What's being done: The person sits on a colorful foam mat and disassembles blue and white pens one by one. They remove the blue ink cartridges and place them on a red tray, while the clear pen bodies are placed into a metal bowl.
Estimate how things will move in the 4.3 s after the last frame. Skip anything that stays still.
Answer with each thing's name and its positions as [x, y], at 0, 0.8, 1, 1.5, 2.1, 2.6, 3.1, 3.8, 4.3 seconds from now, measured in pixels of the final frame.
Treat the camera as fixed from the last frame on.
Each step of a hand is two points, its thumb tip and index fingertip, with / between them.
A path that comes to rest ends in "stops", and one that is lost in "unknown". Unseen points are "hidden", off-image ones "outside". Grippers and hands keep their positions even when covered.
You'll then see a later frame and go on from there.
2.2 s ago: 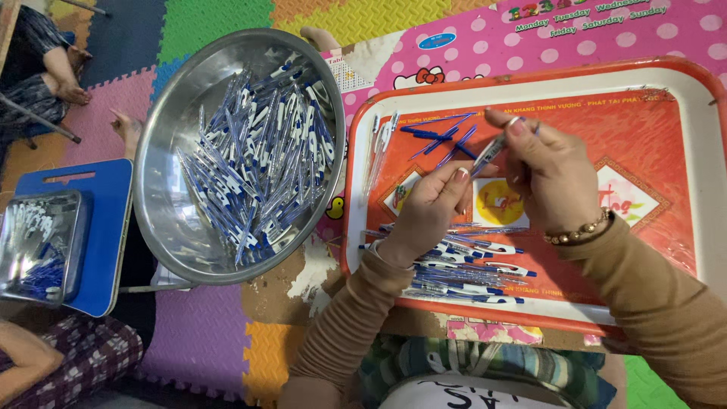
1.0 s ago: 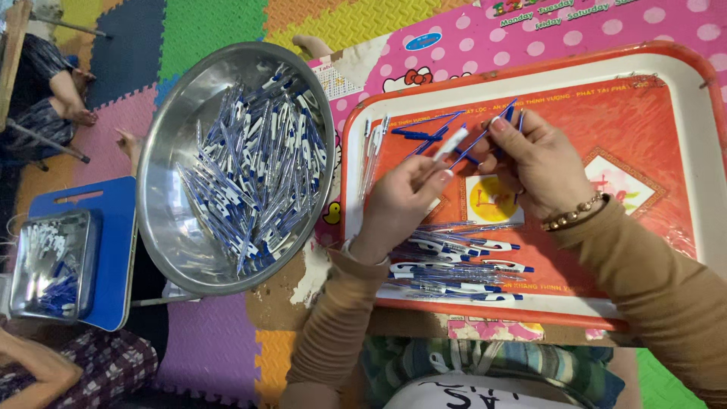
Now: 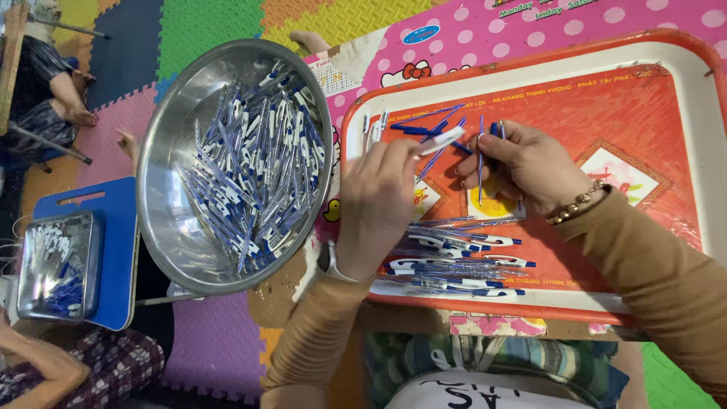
clear pen with white clip: [423, 149] [442, 159] [452, 167] [434, 163] [367, 151] [371, 161] [375, 151] stops
clear pen with white clip: hidden hidden hidden hidden hidden hidden hidden [474, 240] [471, 216]
thin blue pick tool: [502, 132] [502, 136] [493, 142] [478, 159] [617, 92] [711, 47] [624, 81] [493, 153] [493, 137]
blue pen plunger: [493, 132] [491, 135] [482, 136] [471, 144] [459, 153] stops
blue ink refill: [480, 159] hidden hidden hidden [439, 152] stops
left hand: [418, 156]/[422, 153] [448, 172]/[437, 161] [460, 174]/[454, 165] [445, 168]/[441, 169] [356, 167]/[356, 145] [374, 165]/[361, 151] [373, 156]/[363, 141] [468, 245]/[482, 230] [490, 217]/[492, 209]
right hand: [477, 137]/[475, 146] [466, 154]/[465, 139] [460, 161]/[456, 147] [452, 169]/[452, 158] [639, 77]/[643, 87] [671, 70]/[672, 65] [591, 97]/[593, 97] [510, 162]/[501, 155] [503, 142]/[490, 138]

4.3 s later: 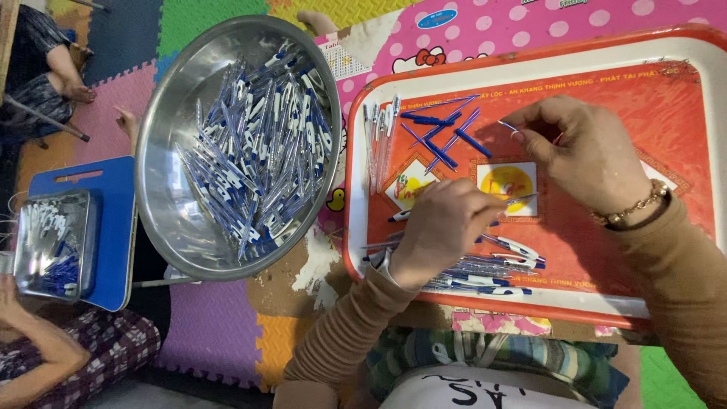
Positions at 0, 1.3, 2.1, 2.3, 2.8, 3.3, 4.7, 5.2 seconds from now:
clear pen with white clip: [483, 209] [457, 157] [459, 160] [463, 162] [462, 159] [469, 177] [463, 145] [416, 154]
thin blue pick tool: [510, 127] [475, 155] [472, 161] [476, 162] [484, 154] [527, 126] [523, 128] [554, 103]
blue pen plunger: hidden hidden hidden hidden hidden hidden [508, 126] [542, 100]
left hand: [502, 211]/[505, 203] [442, 162]/[460, 155] [447, 165]/[463, 154] [447, 166]/[463, 153] [456, 165]/[461, 151] [458, 178]/[470, 174] [457, 139]/[456, 142] [421, 166]/[417, 140]
right hand: [520, 133]/[507, 129] [482, 158]/[475, 152] [480, 163]/[473, 152] [480, 165]/[474, 154] [479, 160]/[473, 141] [491, 139]/[492, 150] [493, 137]/[483, 159] [519, 114]/[518, 126]

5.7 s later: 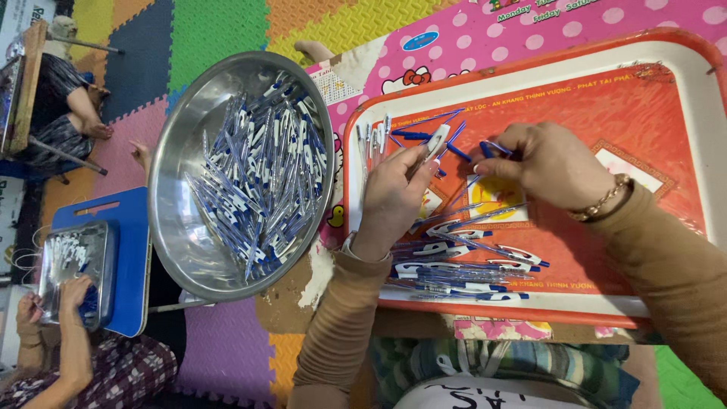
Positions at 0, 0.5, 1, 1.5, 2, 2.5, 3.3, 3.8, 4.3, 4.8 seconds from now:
clear pen with white clip: [428, 157] [400, 159] [456, 158] [392, 153] [388, 151] [386, 163] stops
clear pen with white clip: hidden hidden hidden hidden hidden [469, 227] [463, 168] [461, 172] [464, 161] [466, 167]
thin blue pick tool: [500, 148] [498, 139] [513, 129] [578, 85] [635, 58] [583, 92] [480, 159] [478, 162] [474, 153] [536, 110]
blue pen plunger: [486, 150] [480, 138] [465, 154] [450, 169] [450, 169] [450, 169] hidden hidden hidden hidden
blue ink refill: [466, 187] [448, 176] hidden hidden hidden hidden hidden hidden hidden hidden
left hand: [433, 162]/[438, 156] [397, 166]/[396, 136] [457, 153]/[456, 151] [389, 171]/[395, 152] [389, 172]/[397, 155] [490, 249]/[493, 238] [457, 181]/[459, 151] [453, 184]/[457, 153] [461, 176]/[458, 151] [448, 183]/[465, 162]
right hand: [477, 168]/[480, 170] [468, 157]/[462, 152] [484, 132]/[469, 161] [573, 97]/[562, 84] [640, 75]/[630, 76] [579, 63]/[601, 99] [487, 159]/[477, 152] [483, 161]/[475, 154] [477, 158]/[477, 153] [507, 114]/[517, 149]

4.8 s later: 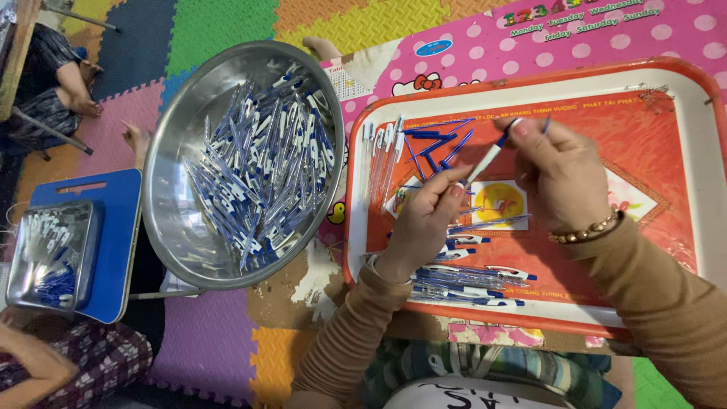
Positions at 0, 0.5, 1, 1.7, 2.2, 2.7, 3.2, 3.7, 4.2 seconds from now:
clear pen with white clip: [473, 175] [472, 182] [467, 186] [456, 163] [421, 162] [412, 158] [446, 154] [392, 161] [393, 166]
thin blue pick tool: [545, 126] [540, 124] [585, 106] [535, 138] [538, 132] [522, 136] [495, 170] [640, 93] [564, 118]
blue pen plunger: [504, 136] [503, 146] [536, 123] [513, 137] [519, 131] [504, 168] [490, 205] stops
blue ink refill: hidden hidden hidden [491, 155] [476, 163] [479, 168] [478, 143] stops
left hand: [455, 189]/[471, 170] [457, 189]/[478, 183] [451, 193]/[472, 188] [454, 160]/[457, 155] [442, 185]/[439, 168] [429, 175]/[426, 174] [453, 170]/[458, 166] [380, 180]/[382, 155] [433, 224]/[429, 219]
right hand: [517, 127]/[524, 161] [514, 134]/[503, 139] [565, 96]/[545, 105] [501, 150]/[492, 146] [506, 137]/[501, 139] [499, 147]/[490, 128] [480, 177]/[479, 165] [637, 111]/[640, 118] [544, 131]/[560, 110]

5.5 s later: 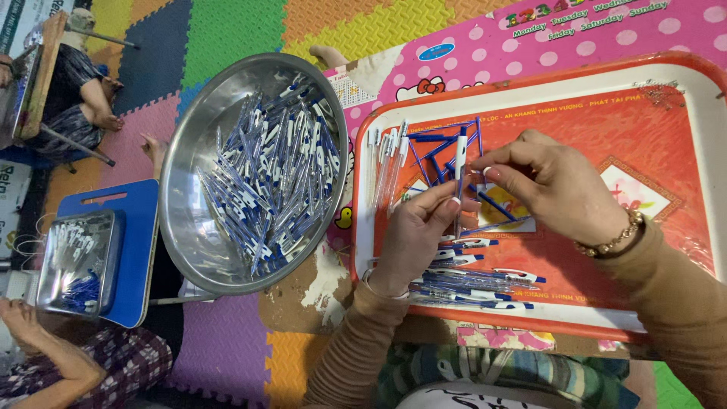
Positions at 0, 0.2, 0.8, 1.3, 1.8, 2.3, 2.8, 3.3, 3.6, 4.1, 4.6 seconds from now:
clear pen with white clip: [460, 182] [463, 182] [466, 187] [470, 183] [471, 190] [439, 196] [437, 190] [447, 186] [418, 181] [443, 181] [416, 162]
thin blue pick tool: [478, 172] [479, 171] [479, 180] [499, 164] [522, 146] [603, 104] [579, 122] [532, 146] [600, 106] [572, 117] [550, 128]
blue pen plunger: hidden hidden hidden hidden hidden [544, 132] [535, 126] [484, 155] [556, 110] [540, 122] [476, 167]
blue ink refill: hidden hidden hidden hidden hidden [504, 158] [487, 162] [499, 147] [506, 138] [508, 159] hidden
left hand: [456, 201]/[469, 180] [461, 202]/[475, 184] [465, 204]/[479, 191] [472, 208]/[470, 180] [463, 207]/[466, 186] [419, 211]/[436, 195] [415, 204]/[430, 192] [419, 197]/[436, 187] [394, 196]/[410, 171] [417, 179]/[440, 168] [394, 192]/[414, 162]
right hand: [491, 170]/[475, 162] [490, 173]/[478, 164] [489, 181]/[480, 174] [487, 175]/[482, 169] [492, 153]/[474, 151] [578, 94]/[549, 101] [526, 127]/[523, 130] [482, 162]/[489, 173] [543, 109]/[550, 125] [527, 132]/[544, 149] [525, 138]/[522, 137]

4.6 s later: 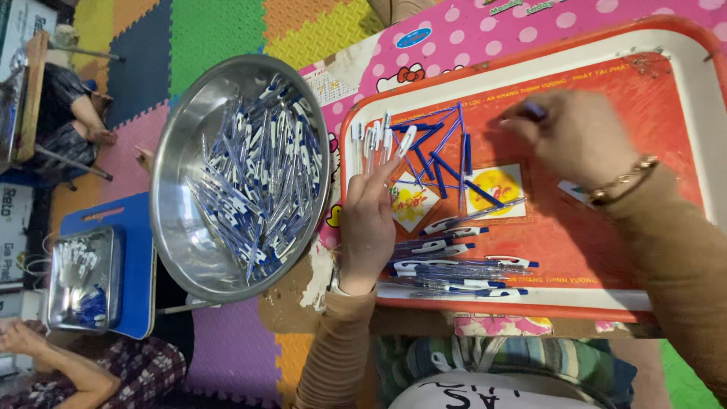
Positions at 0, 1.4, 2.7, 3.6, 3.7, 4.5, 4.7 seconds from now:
clear pen with white clip: [468, 217] [468, 217] [433, 146] [428, 133] [424, 133] [443, 138] [447, 143]
thin blue pick tool: [532, 110] [675, 31] [505, 106] [461, 96] [463, 106] [451, 140] [456, 141]
left hand: [378, 189]/[396, 157] [392, 174]/[381, 139] [434, 146]/[423, 141] [417, 152]/[428, 134] [413, 151]/[420, 131] [432, 158]/[442, 137] [436, 160]/[443, 139]
right hand: [507, 123]/[504, 121] [659, 52]/[659, 41] [508, 113]/[505, 121] [468, 106]/[456, 91] [473, 112]/[461, 96] [460, 144]/[455, 139] [463, 145]/[459, 141]

